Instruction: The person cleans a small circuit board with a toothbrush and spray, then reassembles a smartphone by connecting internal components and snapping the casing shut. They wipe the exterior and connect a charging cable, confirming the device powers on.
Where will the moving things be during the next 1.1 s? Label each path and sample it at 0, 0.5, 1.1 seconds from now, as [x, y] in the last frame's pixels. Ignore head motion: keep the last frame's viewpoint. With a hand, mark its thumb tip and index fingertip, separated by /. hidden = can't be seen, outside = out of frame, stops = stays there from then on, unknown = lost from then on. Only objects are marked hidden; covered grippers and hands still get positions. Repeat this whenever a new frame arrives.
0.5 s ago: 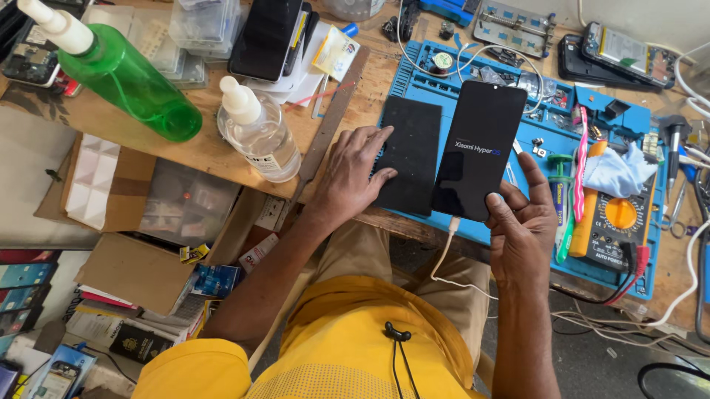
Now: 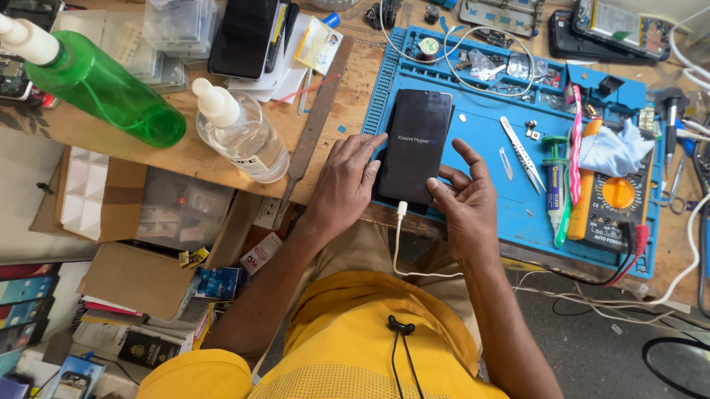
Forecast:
left hand: [377, 164]/[382, 134] [428, 204]/[431, 154] [403, 269]/[412, 236]
right hand: [428, 183]/[454, 143] [462, 191]/[475, 169] [519, 196]/[508, 198]

